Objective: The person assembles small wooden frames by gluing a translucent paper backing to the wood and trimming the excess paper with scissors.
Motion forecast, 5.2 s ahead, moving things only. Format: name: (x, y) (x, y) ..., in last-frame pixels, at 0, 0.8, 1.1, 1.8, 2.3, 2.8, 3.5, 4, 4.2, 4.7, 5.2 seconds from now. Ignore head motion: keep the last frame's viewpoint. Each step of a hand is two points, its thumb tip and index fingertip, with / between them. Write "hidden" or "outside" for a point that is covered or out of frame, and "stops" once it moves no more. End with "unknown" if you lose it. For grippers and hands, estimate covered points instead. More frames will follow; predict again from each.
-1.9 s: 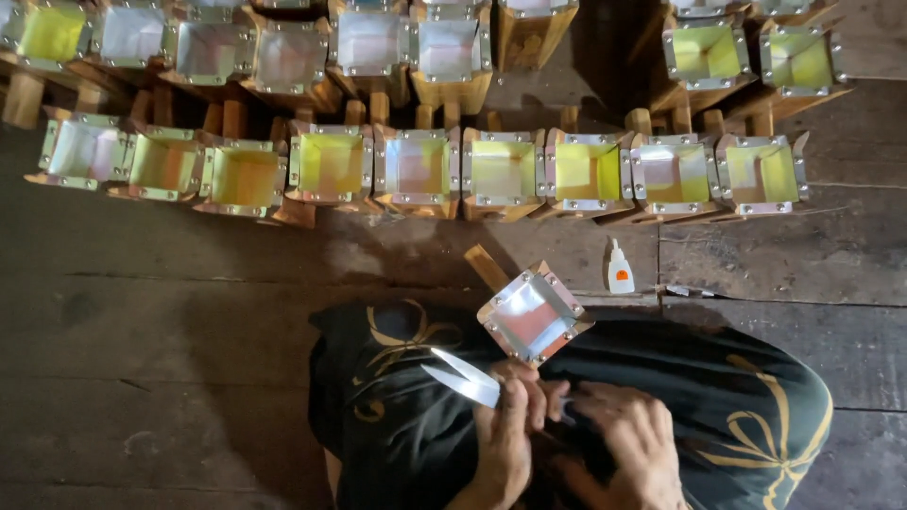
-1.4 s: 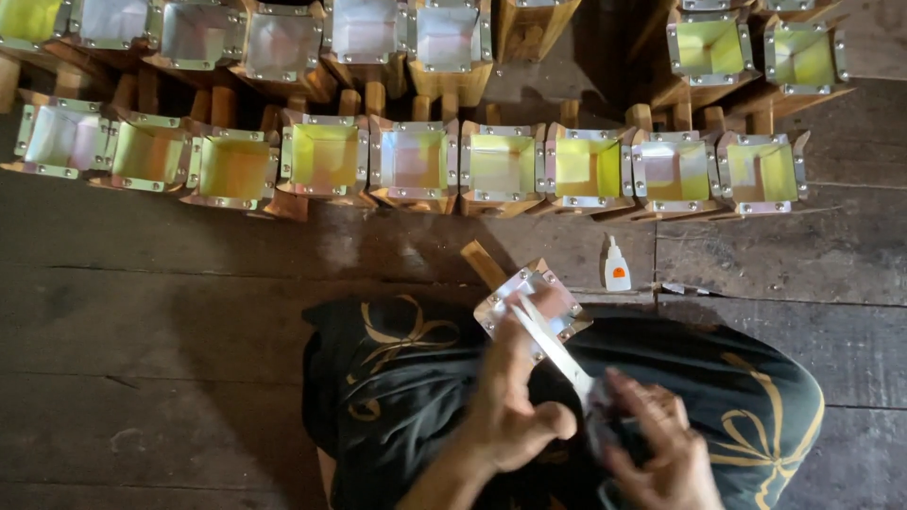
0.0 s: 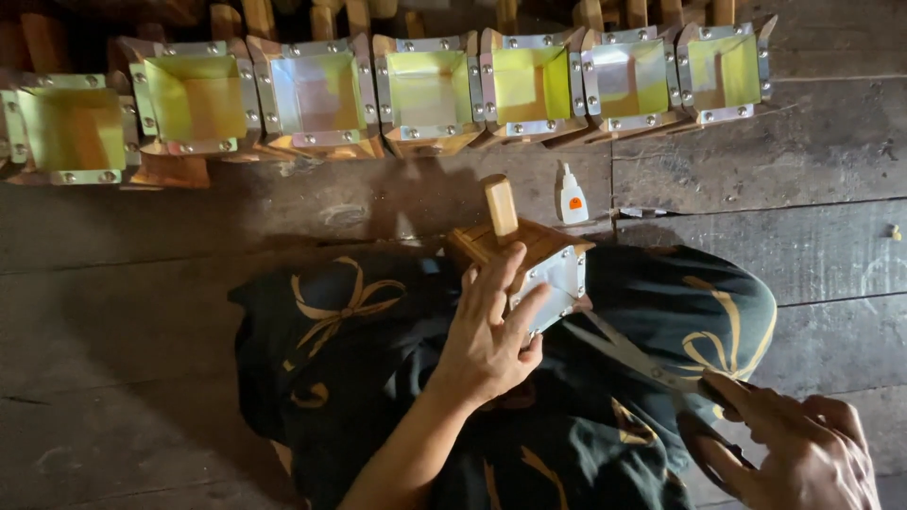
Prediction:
wooden box frame with peg handle and translucent panel: (527, 272) (532, 268) (537, 270) (512, 275) (528, 273) (528, 269) (532, 265) (528, 268) (533, 260) (524, 261) (528, 254)
black-handled scissors: (659, 374) (664, 321) (666, 323) (577, 410) (585, 421) (590, 403) (606, 402) (605, 393) (593, 406) (602, 388) (593, 389)
left hand: (531, 328)/(544, 289) (539, 334)/(545, 277) (541, 338)/(552, 276) (501, 351)/(495, 286) (512, 342)/(497, 285) (507, 334)/(501, 279) (516, 329)/(502, 282) (507, 330)/(499, 285) (519, 325)/(496, 276) (496, 329)/(492, 283) (512, 318)/(487, 265)
right hand: (698, 436)/(713, 377) (707, 380)/(723, 324) (715, 381)/(725, 320) (627, 463)/(593, 406) (616, 450)/(579, 429) (611, 426)/(593, 428) (636, 414)/(608, 428) (622, 403)/(608, 414) (613, 435)/(593, 433) (643, 430)/(618, 381) (626, 409)/(582, 391)

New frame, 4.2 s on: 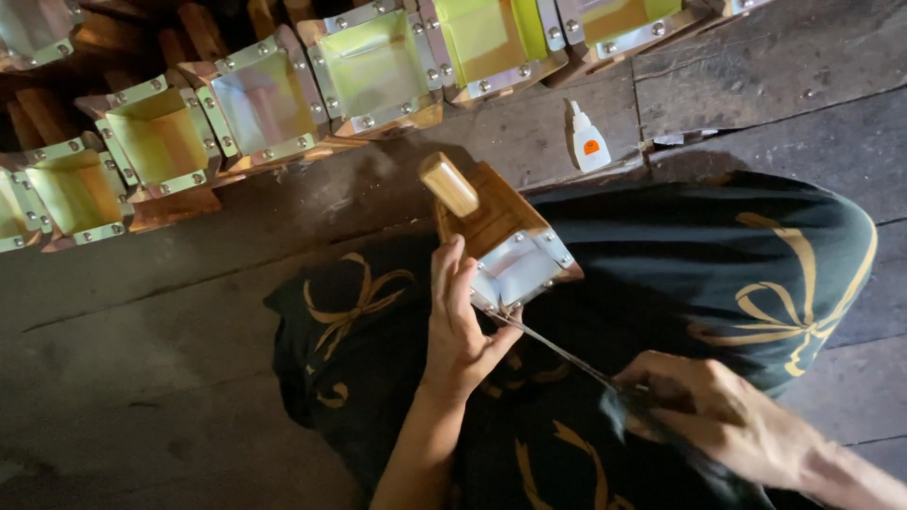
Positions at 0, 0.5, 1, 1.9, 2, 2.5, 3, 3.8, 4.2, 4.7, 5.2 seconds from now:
wooden box frame with peg handle and translucent panel: (503, 242) (502, 240) (499, 234) (503, 229) (501, 227) (496, 229) (514, 224) (522, 223) (524, 229) (516, 220) (513, 221)
black-handled scissors: (609, 382) (623, 358) (609, 364) (599, 371) (587, 374) (648, 307) (618, 343) (617, 337) (606, 323) (627, 331) (613, 334)
left hand: (517, 304)/(469, 265) (499, 307)/(474, 267) (510, 297)/(460, 252) (516, 282)/(455, 245) (515, 284)/(451, 245) (506, 292)/(455, 236) (507, 294)/(506, 252) (528, 278)/(534, 264) (537, 292)/(552, 278) (512, 284)/(513, 257) (522, 281)/(519, 269)
right hand: (629, 415)/(614, 410) (671, 403)/(643, 348) (644, 385)/(600, 364) (622, 395)/(587, 382) (607, 408)/(579, 385) (710, 372)/(699, 298) (680, 401)/(659, 331) (674, 386)/(656, 340) (661, 352)/(648, 332) (685, 377)/(666, 331) (682, 370)/(647, 334)

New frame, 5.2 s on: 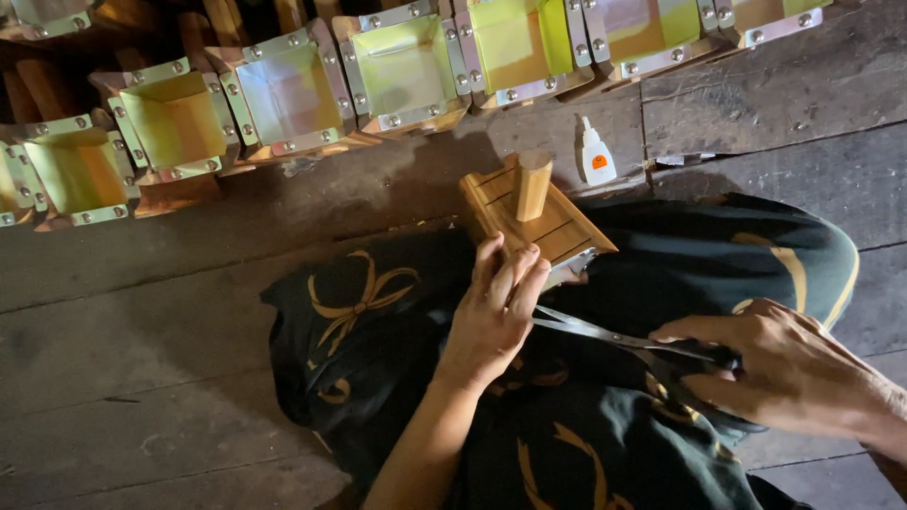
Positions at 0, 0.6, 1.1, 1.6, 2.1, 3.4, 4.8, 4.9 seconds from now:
wooden box frame with peg handle and translucent panel: (536, 224) (534, 222) (520, 227) (509, 229) (488, 203) (478, 259) (449, 284) (446, 286)
black-handled scissors: (621, 340) (597, 332) (603, 361) (600, 353) (596, 331) (656, 269) (647, 283) (654, 281)
left hand: (538, 284)/(542, 270) (546, 283)/(541, 264) (515, 291)/(516, 246) (505, 325)/(512, 263) (518, 257)/(496, 243) (508, 293)/(471, 293) (469, 316)/(430, 272) (460, 316)/(427, 277)
right hand: (688, 376)/(653, 341) (647, 368)/(629, 344) (646, 422)/(649, 358) (641, 416)/(643, 352) (637, 389)/(644, 327) (725, 339)/(698, 260) (689, 355)/(665, 283) (695, 349)/(667, 270)

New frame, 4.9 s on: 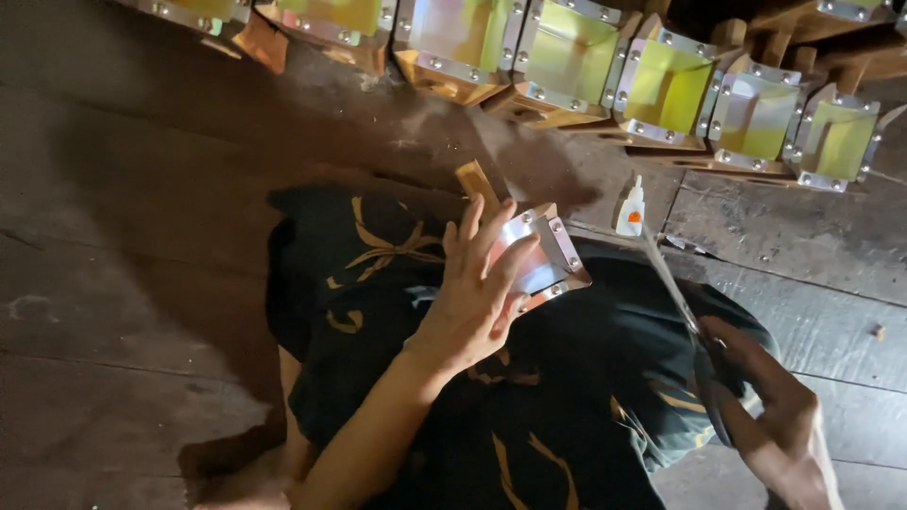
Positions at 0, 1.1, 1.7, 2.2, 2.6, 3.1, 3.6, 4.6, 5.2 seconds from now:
wooden box frame with peg handle and translucent panel: (530, 258) (592, 277) (726, 317) (776, 382) (820, 348) (754, 338) (716, 328) (902, 306) (807, 289)
black-handled scissors: (692, 323) (617, 355) hidden hidden hidden hidden hidden hidden hidden
left hand: (515, 291)/(533, 242) (562, 348)/(567, 351) (710, 417)/(797, 463) (699, 440)/(816, 487) (744, 435)/(705, 317) (671, 393)/(639, 261) (662, 374)/(635, 258) (767, 437)/(802, 375) (652, 354)/(636, 298)
right hand: (707, 387)/(707, 318) (615, 384)/(627, 346) (743, 395)/(699, 286) (768, 412)/(813, 295) (813, 418)/(902, 337) (789, 438)/(851, 315) (742, 386)/(817, 312) (864, 454)/(863, 409) (905, 506)/(852, 430)

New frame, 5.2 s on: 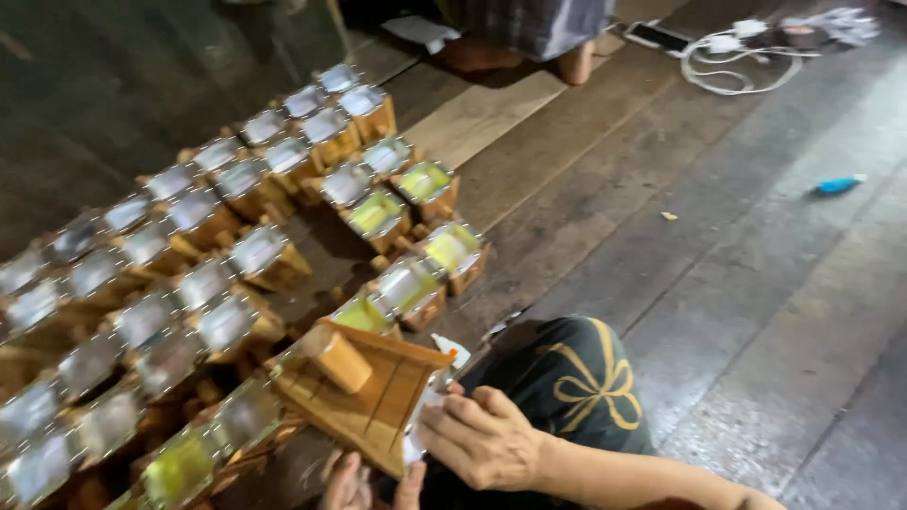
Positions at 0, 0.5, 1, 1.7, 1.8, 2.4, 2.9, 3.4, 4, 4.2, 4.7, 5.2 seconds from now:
wooden box frame with peg handle and translucent panel: (368, 397) (372, 384) (378, 343) (394, 338) (396, 347) (380, 354) (368, 359) (366, 385) (318, 442) (305, 453) (259, 468) outside
left hand: (416, 460)/(353, 461) (417, 462)/(353, 461) (421, 421)/(367, 414) (409, 424)/(355, 405) (416, 426)/(377, 417) (398, 425)/(336, 414) (383, 441)/(341, 438) (365, 478)/(324, 473) outside/(259, 493) outside outside outside
right hand: (436, 444)/(420, 429) (473, 399)/(469, 391) (449, 423)/(428, 392) (452, 428)/(433, 394) (446, 427)/(427, 397) (660, 279)/(672, 302) (535, 367)/(533, 309) (410, 407)/(417, 424) (381, 495)/(360, 383) (367, 505)/(346, 381) (335, 485)/(314, 378) outside/(222, 433)

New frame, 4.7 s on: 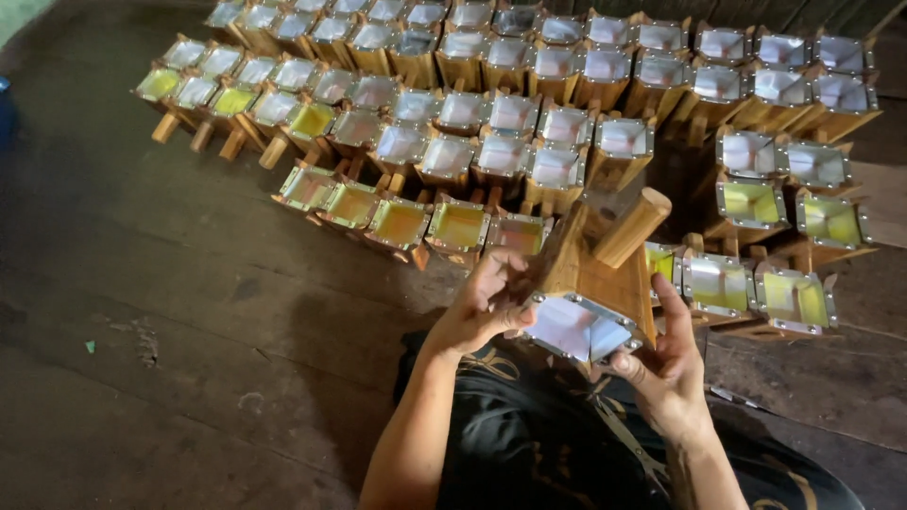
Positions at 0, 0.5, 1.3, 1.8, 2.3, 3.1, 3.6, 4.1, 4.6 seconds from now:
wooden box frame with peg handle and translucent panel: (588, 290) (539, 268) (495, 250) (436, 268) (449, 311) (466, 292) (461, 278) (416, 291) (417, 279)
left hand: (532, 316)/(524, 279) (489, 302)/(478, 270) (463, 322)/(438, 295) (416, 327)/(389, 313) (410, 338)/(391, 310) (321, 314)/(345, 291) (413, 315)/(385, 296) (377, 327)/(351, 310) (405, 350)/(347, 329)
right hand: (617, 358)/(657, 276) (574, 331)/(593, 244) (519, 291)/(542, 234) (512, 345)/(504, 315) (513, 346)/(534, 302) (472, 350)/(517, 286) (484, 329)/(508, 295) (396, 388)/(431, 323) (415, 359)/(459, 277)

